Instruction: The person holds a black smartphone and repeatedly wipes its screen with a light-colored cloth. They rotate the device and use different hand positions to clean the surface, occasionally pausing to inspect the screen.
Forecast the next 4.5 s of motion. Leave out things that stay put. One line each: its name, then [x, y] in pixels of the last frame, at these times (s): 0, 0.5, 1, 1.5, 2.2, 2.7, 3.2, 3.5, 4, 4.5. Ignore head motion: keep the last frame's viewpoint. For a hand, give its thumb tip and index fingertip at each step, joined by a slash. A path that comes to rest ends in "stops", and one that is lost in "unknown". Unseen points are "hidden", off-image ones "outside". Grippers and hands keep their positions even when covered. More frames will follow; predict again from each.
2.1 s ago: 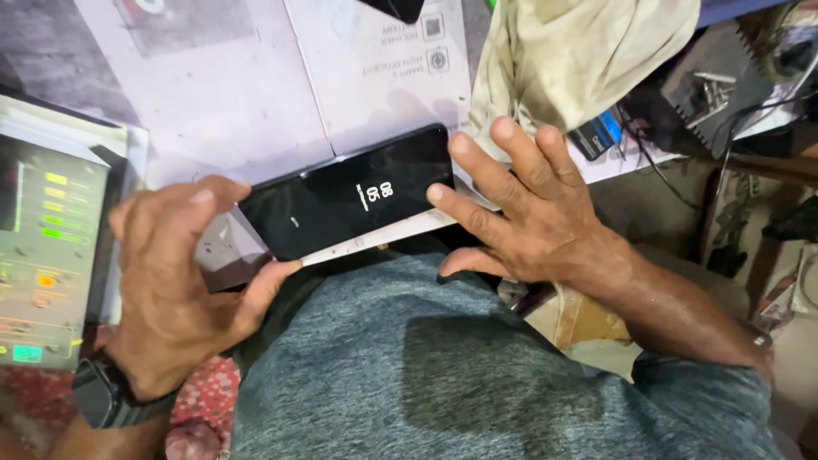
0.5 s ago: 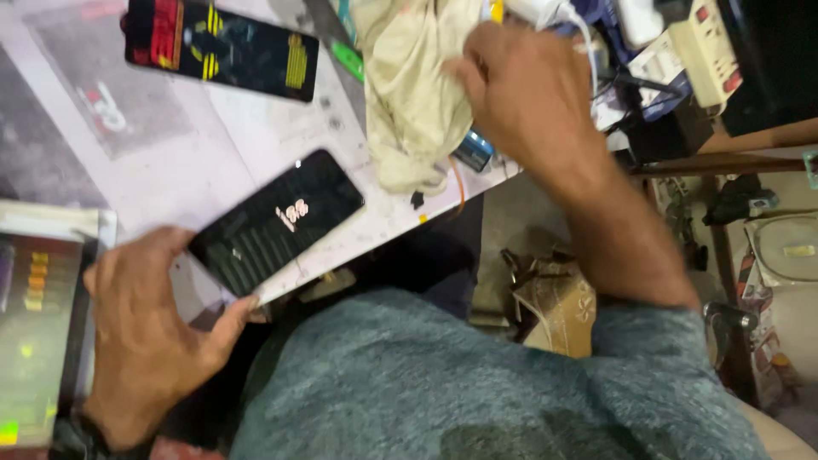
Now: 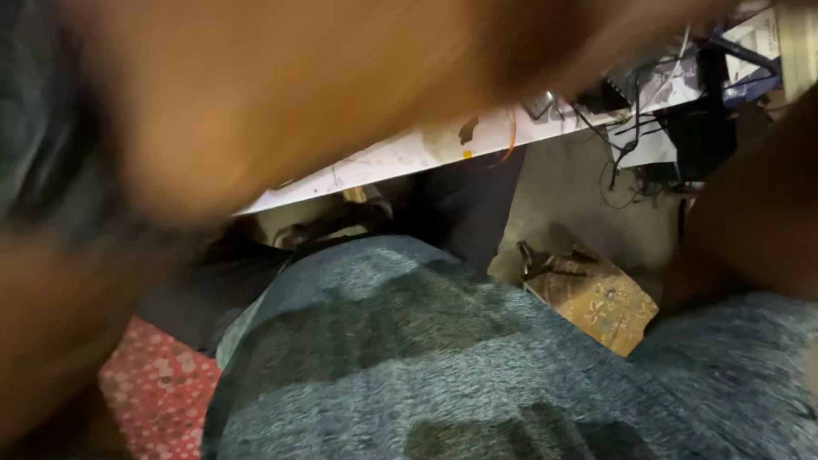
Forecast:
black smartphone: [330, 113] [326, 113] [323, 113] [324, 101] [319, 113] [321, 121] [323, 119] [344, 109] [353, 114] [358, 122]
cream cloth: [560, 92] [651, 237] [396, 123] [420, 116] [417, 118] [428, 119] [426, 122] [353, 171] [426, 125] [440, 122]
right hand: [369, 160]/[362, 129] [456, 186]/[441, 125] [430, 162]/[396, 104] [434, 135]/[418, 97] [432, 132]/[413, 96] [434, 123]/[423, 98] [431, 127]/[421, 100] [372, 201]/[355, 155] [432, 157]/[423, 105] [445, 156]/[439, 98]

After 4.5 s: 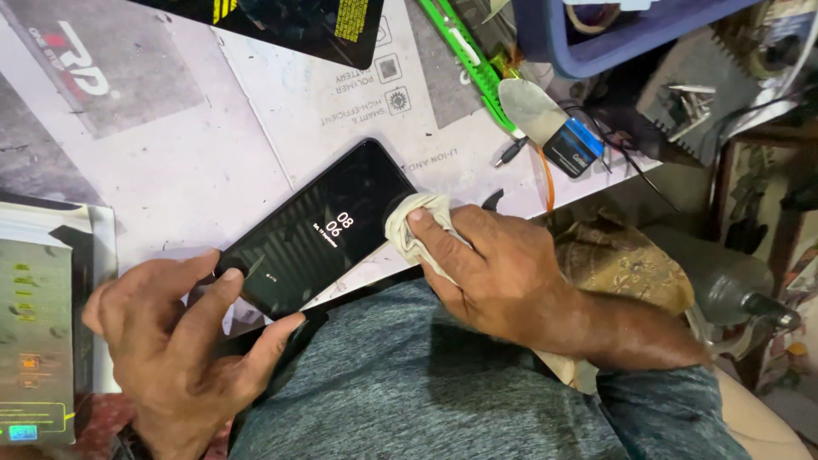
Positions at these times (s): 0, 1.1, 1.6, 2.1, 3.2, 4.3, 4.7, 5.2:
black smartphone: [320, 230] [310, 232] [306, 228] [302, 230] [301, 239] [286, 244] [286, 243] [284, 236]
cream cloth: [419, 230] [441, 239] [543, 160] [524, 187] [504, 86] stops
left hand: [298, 324]/[233, 277] [293, 314]/[195, 264] [284, 311]/[194, 283] [284, 314]/[185, 286] [258, 322]/[161, 269] [222, 299]/[124, 244] [247, 319]/[168, 241] [250, 313]/[177, 231]
right hand: [429, 259]/[414, 212] [461, 275]/[452, 222] [499, 124]/[512, 90] [463, 51]/[498, 57] [409, 243]/[361, 142] [394, 253]/[356, 154] [395, 254]/[355, 151] [394, 249]/[353, 140]

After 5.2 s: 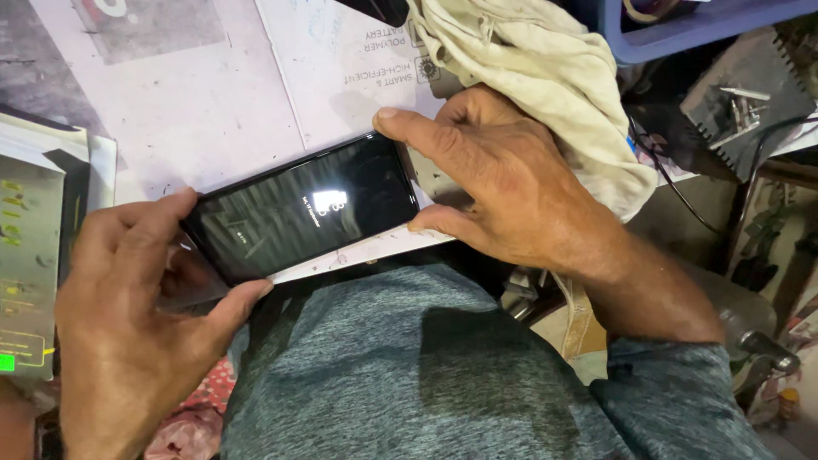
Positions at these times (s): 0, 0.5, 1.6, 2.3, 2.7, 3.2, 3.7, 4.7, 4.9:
black smartphone: [300, 208] [308, 208] stops
right hand: [412, 236]/[387, 112] [418, 235]/[395, 102] [424, 233]/[414, 93] [424, 234]/[414, 98] [424, 235]/[412, 97] [424, 233]/[413, 99] [424, 232]/[402, 127] [423, 233]/[408, 174] [420, 234]/[407, 172]

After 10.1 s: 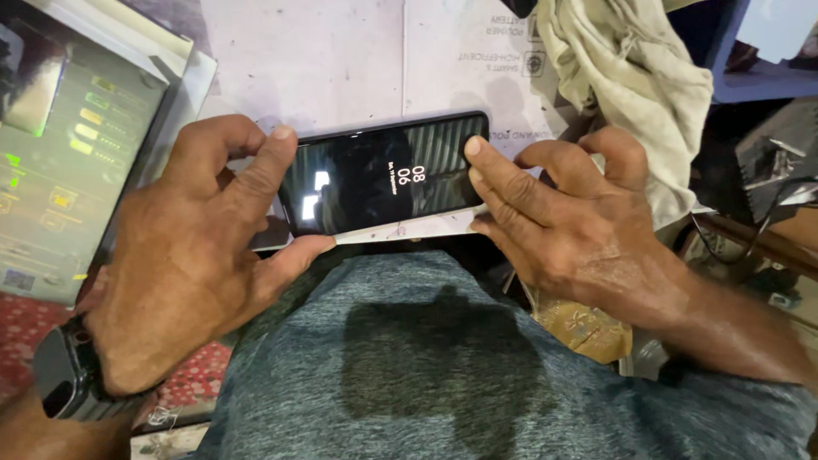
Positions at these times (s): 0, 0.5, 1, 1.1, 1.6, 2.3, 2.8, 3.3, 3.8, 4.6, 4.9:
left hand: [317, 257]/[285, 140] [317, 259]/[286, 140] [316, 261]/[286, 142] [314, 259]/[286, 143] [316, 259]/[282, 145] [312, 258]/[285, 145] [326, 258]/[286, 143] [326, 258]/[281, 140] [320, 264]/[288, 137] [327, 260]/[287, 138] [335, 262]/[291, 141]
right hand: [483, 227]/[489, 178] [480, 234]/[482, 180] [473, 235]/[473, 181] [472, 236]/[473, 180] [470, 234]/[468, 181] [467, 234]/[464, 186] [467, 241]/[465, 189] [465, 243]/[464, 187] [464, 244]/[458, 186] [460, 243]/[450, 190] [458, 245]/[450, 192]

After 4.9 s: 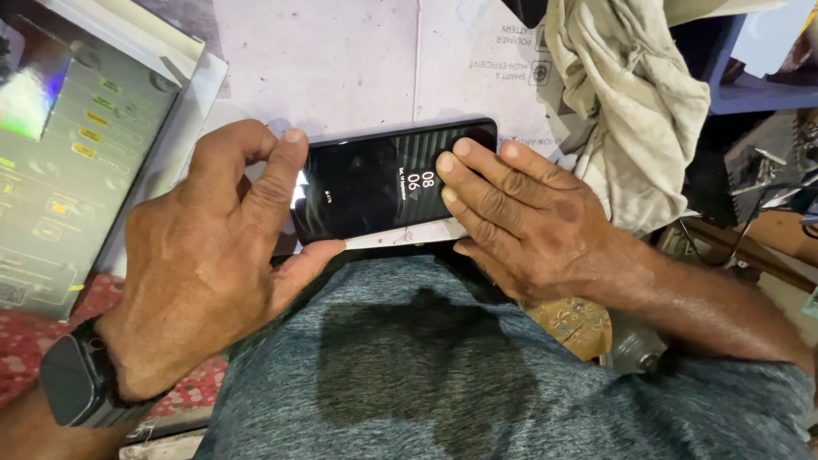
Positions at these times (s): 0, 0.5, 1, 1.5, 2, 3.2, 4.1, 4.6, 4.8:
black smartphone: [395, 181] [395, 182] [398, 182] [401, 185] [400, 188] [386, 200] [388, 197] [394, 196] [395, 195]
left hand: [333, 262]/[293, 136] [338, 260]/[289, 134] [341, 259]/[296, 141] [336, 256]/[297, 151] [301, 258]/[281, 162] [286, 250]/[273, 181] [314, 275]/[293, 192] [320, 271]/[306, 192] [322, 271]/[306, 191]
right hand: [456, 245]/[450, 193] [454, 247]/[446, 192] [453, 247]/[444, 193] [453, 242]/[444, 193] [457, 242]/[445, 199] [459, 234]/[444, 196] [457, 232]/[443, 193] [459, 233]/[465, 143] [466, 229]/[467, 147]

